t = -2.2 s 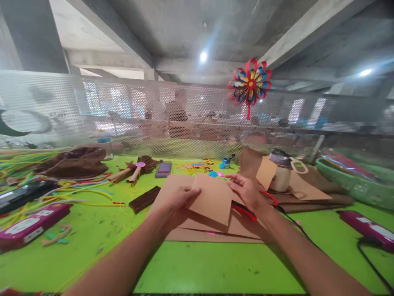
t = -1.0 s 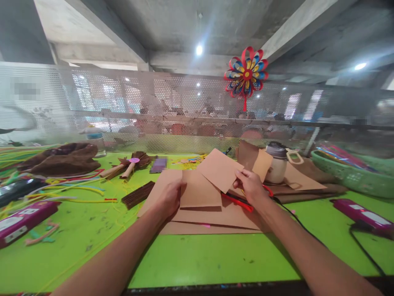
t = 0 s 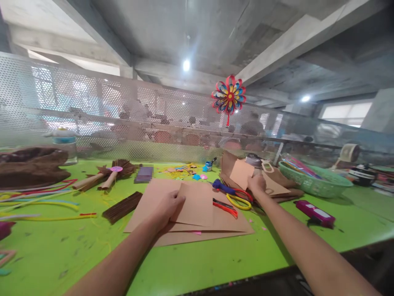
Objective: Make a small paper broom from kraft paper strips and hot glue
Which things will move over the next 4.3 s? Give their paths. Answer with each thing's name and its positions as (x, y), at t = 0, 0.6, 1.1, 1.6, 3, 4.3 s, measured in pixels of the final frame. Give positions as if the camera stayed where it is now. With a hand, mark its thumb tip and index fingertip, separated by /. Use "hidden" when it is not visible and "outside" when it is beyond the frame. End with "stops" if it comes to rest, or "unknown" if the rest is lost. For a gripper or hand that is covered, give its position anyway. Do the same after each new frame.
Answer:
kraft paper square: (195, 204) (196, 205) (197, 204) (198, 207) (198, 217) (201, 218)
kraft paper square: (242, 173) (228, 166) (235, 163) (228, 167) (267, 179) (286, 217)
kraft paper piece: (239, 172) (232, 170) (237, 168) (231, 171) (269, 183) (293, 222)
left hand: (191, 198)/(192, 197) (190, 198)/(192, 198) (192, 198)/(192, 198) (193, 199)/(192, 199) (196, 205)/(195, 204) (195, 206)/(196, 204)
right hand: (249, 175)/(253, 174) (234, 169)/(235, 171) (241, 169)/(241, 171) (233, 171)/(233, 173) (276, 188)/(273, 189) unknown

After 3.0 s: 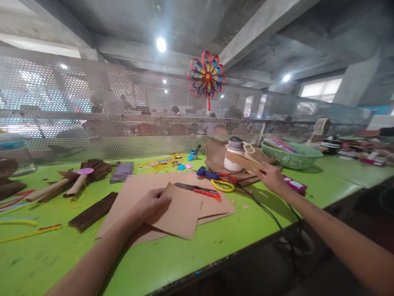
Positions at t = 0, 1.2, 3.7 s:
kraft paper square: (177, 211) (180, 212) (184, 231)
kraft paper square: (245, 162) (263, 194) (263, 194)
kraft paper piece: (247, 165) (270, 197) (270, 197)
left hand: (175, 199)/(176, 198) (173, 201)/(176, 197) (147, 178)/(146, 184)

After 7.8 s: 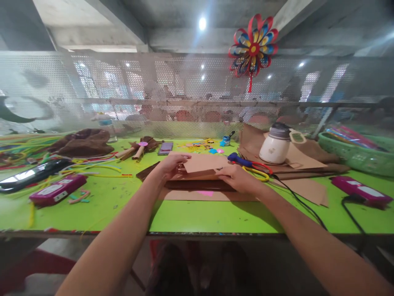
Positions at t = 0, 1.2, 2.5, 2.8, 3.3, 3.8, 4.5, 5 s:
kraft paper square: (204, 165) (200, 169) (203, 171) (206, 170) (207, 170) (207, 169) (207, 170) (206, 179)
left hand: (189, 160)/(191, 157) (184, 164)/(189, 159) (191, 168)/(194, 165) (194, 163)/(196, 155) (192, 161)/(195, 154) (193, 162)/(193, 153) (186, 156)/(187, 155) unknown
right hand: (220, 177)/(214, 177) (222, 182)/(216, 183) (217, 167)/(220, 172) (219, 168)/(223, 172) (221, 168)/(223, 171) (220, 168)/(223, 170) (220, 169)/(223, 171) (218, 176)/(220, 179)

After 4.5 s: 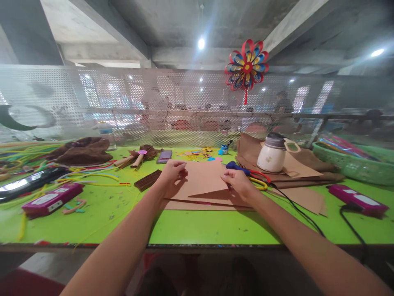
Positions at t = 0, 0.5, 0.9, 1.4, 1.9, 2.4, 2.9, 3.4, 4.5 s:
kraft paper square: (206, 178) (204, 188) (202, 193) (199, 197) (209, 201) (205, 203) stops
dark brown paper strip bundle: (148, 180) (150, 178) (152, 177) (132, 160) (202, 187) (193, 196) (188, 204) stops
thin yellow string: hidden hidden (123, 214) (116, 203) (172, 207) (208, 198) (203, 205) (200, 207) (204, 205)
right hand: (219, 178)/(222, 180) (217, 185)/(219, 188) (216, 187)/(215, 188) (215, 190)/(209, 189) (226, 196)/(219, 195) (219, 184)/(219, 187) (215, 198)/(216, 203) (211, 215)/(208, 219) (217, 197)/(219, 199)

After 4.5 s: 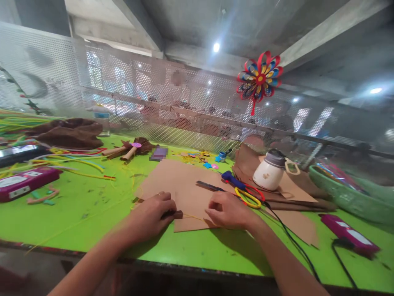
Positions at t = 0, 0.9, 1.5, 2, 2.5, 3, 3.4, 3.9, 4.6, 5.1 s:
blue hot glue gun: (233, 180) (227, 178) (224, 185) (217, 200) (212, 202) (206, 205) stops
left hand: (179, 213)/(174, 218) (176, 216)/(172, 220) (177, 218)/(175, 219) (179, 218)/(177, 219) (177, 219)/(177, 217) stops
right hand: (209, 210)/(211, 212) (231, 188)/(232, 184) (226, 190)/(223, 197) (219, 202)/(220, 213) unknown

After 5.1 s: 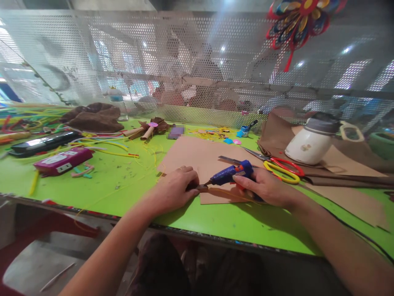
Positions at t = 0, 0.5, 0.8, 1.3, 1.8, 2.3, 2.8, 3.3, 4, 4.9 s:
right hand: (233, 179)/(241, 192) (232, 180)/(239, 191) (233, 179)/(241, 192) (233, 180)/(240, 192) (234, 180)/(244, 193) (234, 179)/(240, 189) (234, 179)/(235, 185) (235, 179)/(242, 190) (236, 177)/(238, 187) unknown

